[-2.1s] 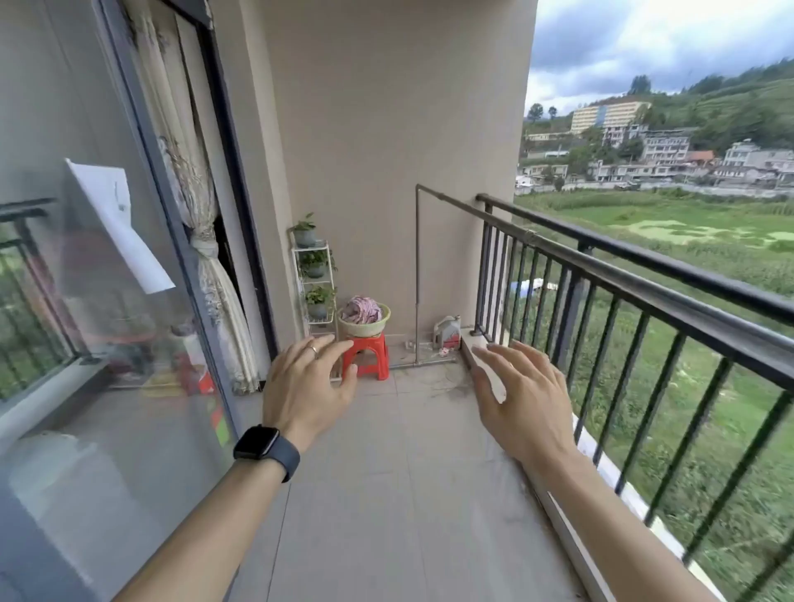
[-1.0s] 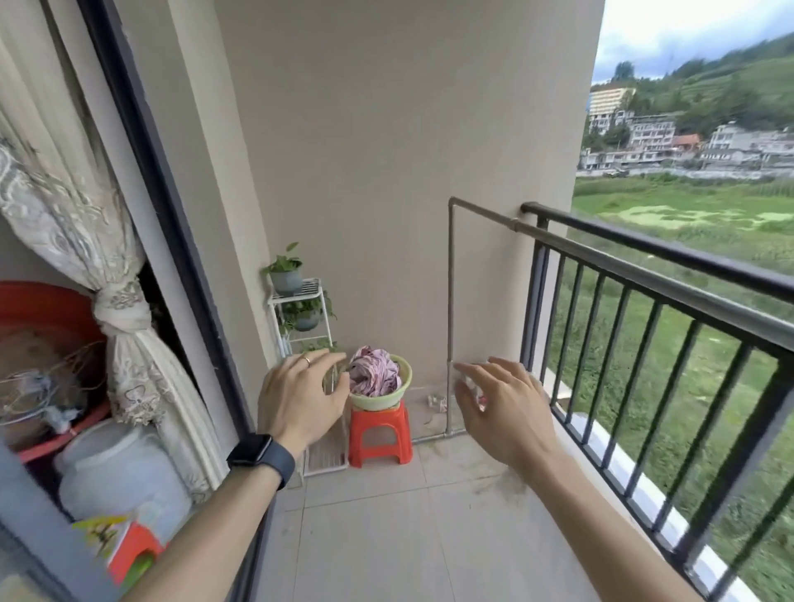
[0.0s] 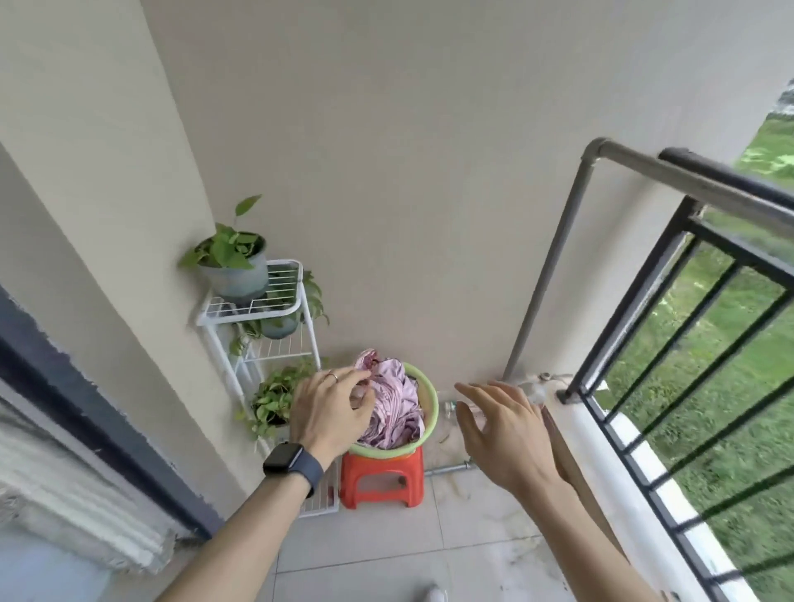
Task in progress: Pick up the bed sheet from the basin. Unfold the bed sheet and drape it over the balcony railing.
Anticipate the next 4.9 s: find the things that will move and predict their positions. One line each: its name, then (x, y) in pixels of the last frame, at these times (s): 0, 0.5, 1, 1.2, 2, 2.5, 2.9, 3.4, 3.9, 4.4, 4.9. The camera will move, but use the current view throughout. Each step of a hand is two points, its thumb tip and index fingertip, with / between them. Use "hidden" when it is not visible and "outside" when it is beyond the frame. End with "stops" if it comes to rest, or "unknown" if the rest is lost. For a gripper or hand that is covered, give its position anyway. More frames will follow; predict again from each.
pink patterned bed sheet: (390, 405) (390, 405) (390, 405) (379, 396) (384, 336) (411, 243) (445, 177) (460, 121) (453, 96) (511, 128) (601, 199)
left hand: (369, 391)/(368, 376) (373, 370)/(373, 367) (373, 375)/(360, 381) (375, 375)/(359, 392) (392, 278)/(394, 264) (412, 125)/(437, 113) (416, 132)/(410, 127) (439, 40)/(441, 18) outside (508, 14)/outside (631, 71)/(638, 28)
right hand: (463, 406)/(458, 392) (417, 361)/(414, 365) (398, 375)/(401, 372) (384, 382)/(400, 376) (405, 284)/(403, 275) (423, 190)/(428, 178) (493, 63)/(494, 41) (507, 119)/(491, 127) (580, 6)/outside (632, 43)/(636, 29) (776, 94)/(784, 73)

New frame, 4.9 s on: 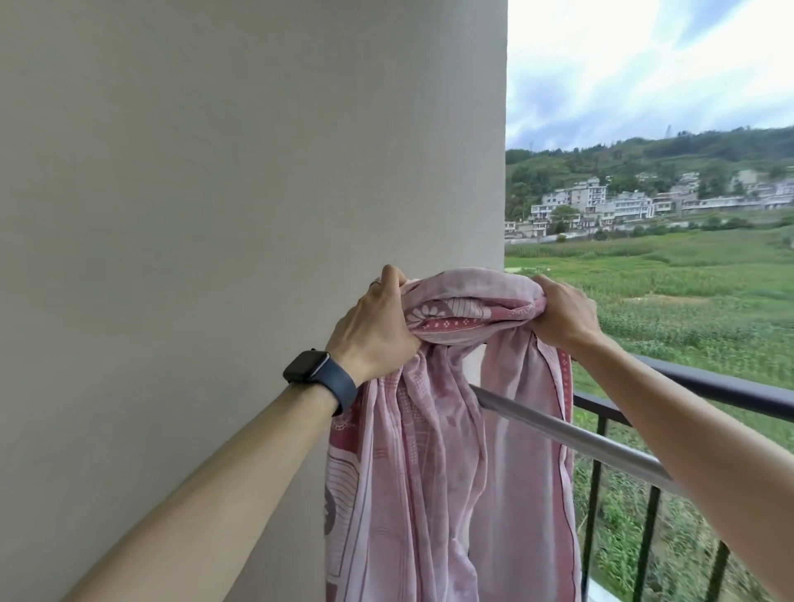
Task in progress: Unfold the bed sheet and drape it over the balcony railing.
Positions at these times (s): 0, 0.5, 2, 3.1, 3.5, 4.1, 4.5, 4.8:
pink patterned bed sheet: (440, 428) outside outside outside outside (480, 521) (473, 540) (467, 539)
left hand: (415, 328)/(404, 294) (603, 578)/(554, 489) (487, 388)/(490, 383) (476, 437)/(461, 429) (435, 430)/(442, 435) (399, 379)/(401, 377) (402, 400)/(403, 400) (396, 384)/(396, 385)
right hand: (530, 310)/(524, 291) (730, 486)/(717, 457) outside outside (516, 461)/(544, 417) (418, 357)/(427, 369) (400, 366)/(424, 372) (410, 357)/(422, 357)

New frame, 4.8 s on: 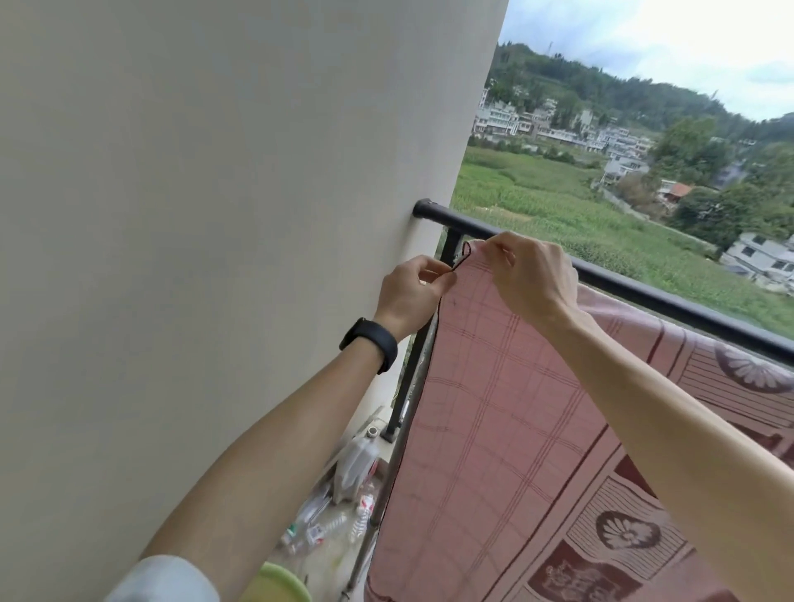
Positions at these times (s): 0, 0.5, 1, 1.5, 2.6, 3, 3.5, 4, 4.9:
pink patterned bed sheet: (564, 441) (573, 430) (608, 442) (611, 473) (710, 511) (781, 553) outside outside outside
left hand: (452, 272)/(450, 273) (438, 272)/(435, 274) (419, 228)/(419, 231) (426, 289)/(433, 307) (621, 316)/(589, 312) (705, 342)/(673, 327) (701, 343)/(655, 330) (692, 347)/(651, 339) (737, 359)/(680, 352)
right hand: (484, 240)/(485, 242) (498, 264)/(511, 264) (563, 289)/(575, 278) (571, 311)/(583, 296) outside outside outside outside outside

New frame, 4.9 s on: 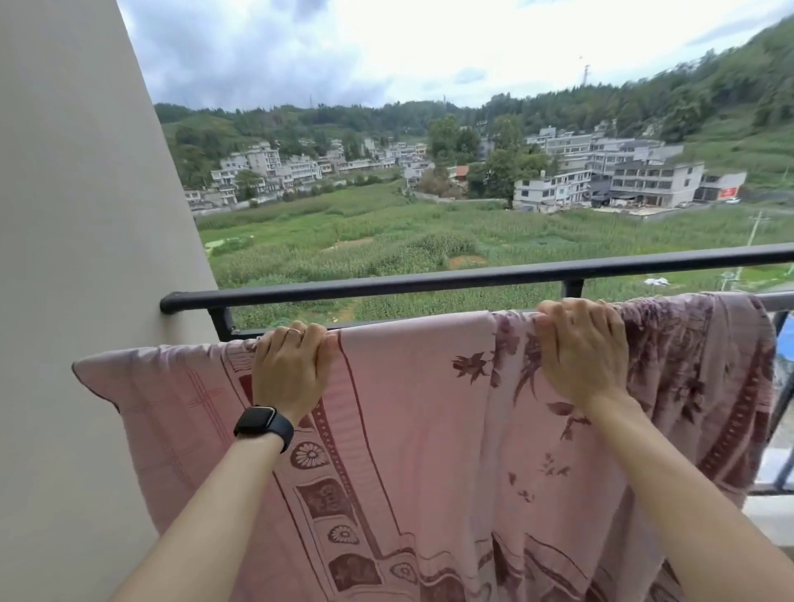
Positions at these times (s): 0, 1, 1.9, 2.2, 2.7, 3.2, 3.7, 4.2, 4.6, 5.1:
pink patterned bed sheet: (447, 453) (527, 467) (687, 419) (688, 423) outside outside outside outside outside outside
left hand: (328, 335)/(313, 345) (481, 327)/(468, 314) (650, 281)/(622, 287) outside/(764, 301) outside/(754, 306) outside outside outside outside outside
right hand: (550, 315)/(551, 321) (626, 361)/(628, 303) outside outside outside outside outside outside outside outside

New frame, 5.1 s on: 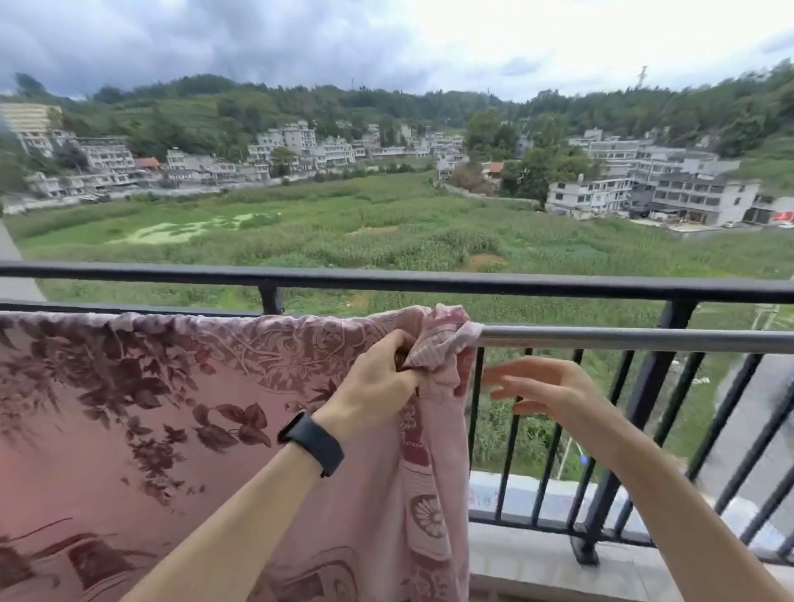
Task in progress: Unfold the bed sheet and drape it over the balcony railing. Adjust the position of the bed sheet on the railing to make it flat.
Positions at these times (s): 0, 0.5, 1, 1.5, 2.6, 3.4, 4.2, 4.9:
pink patterned bed sheet: (236, 441) (306, 432) (300, 441) (368, 461) (500, 433) (520, 493) (573, 477) (538, 474)
left hand: (424, 372)/(428, 360) (416, 366)/(404, 319) (355, 304)/(353, 324) (399, 323)/(371, 313) (566, 367)/(534, 338) (574, 400)/(528, 374) (675, 397)/(660, 386) (666, 374)/(553, 353)
right hand: (499, 381)/(483, 368) (467, 337)/(462, 336) (418, 319)/(433, 320) (445, 316)/(446, 319) (552, 388)/(538, 360) (538, 353)/(534, 353) (651, 364)/(646, 364) (668, 341)/(604, 301)

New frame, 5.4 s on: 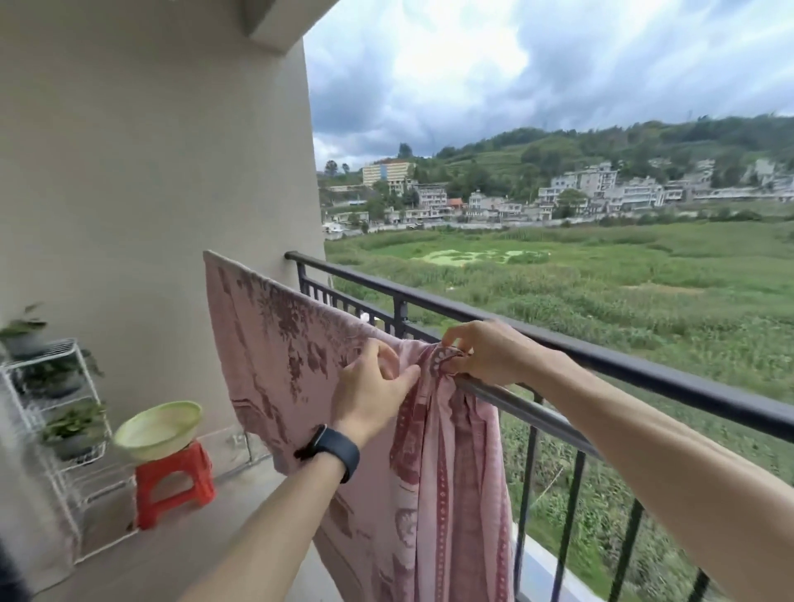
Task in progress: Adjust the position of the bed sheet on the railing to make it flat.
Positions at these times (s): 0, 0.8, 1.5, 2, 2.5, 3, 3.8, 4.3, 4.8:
pink patterned bed sheet: (329, 403) (365, 446) (384, 472) (404, 527) (424, 539) outside outside outside outside
left hand: (424, 361)/(396, 362) (372, 297)/(382, 299) (442, 342)/(428, 346) (571, 353)/(524, 379) outside outside unknown
right hand: (442, 364)/(442, 344) (454, 360)/(459, 334) (490, 348)/(498, 317) (654, 328)/(651, 307) outside outside outside outside outside

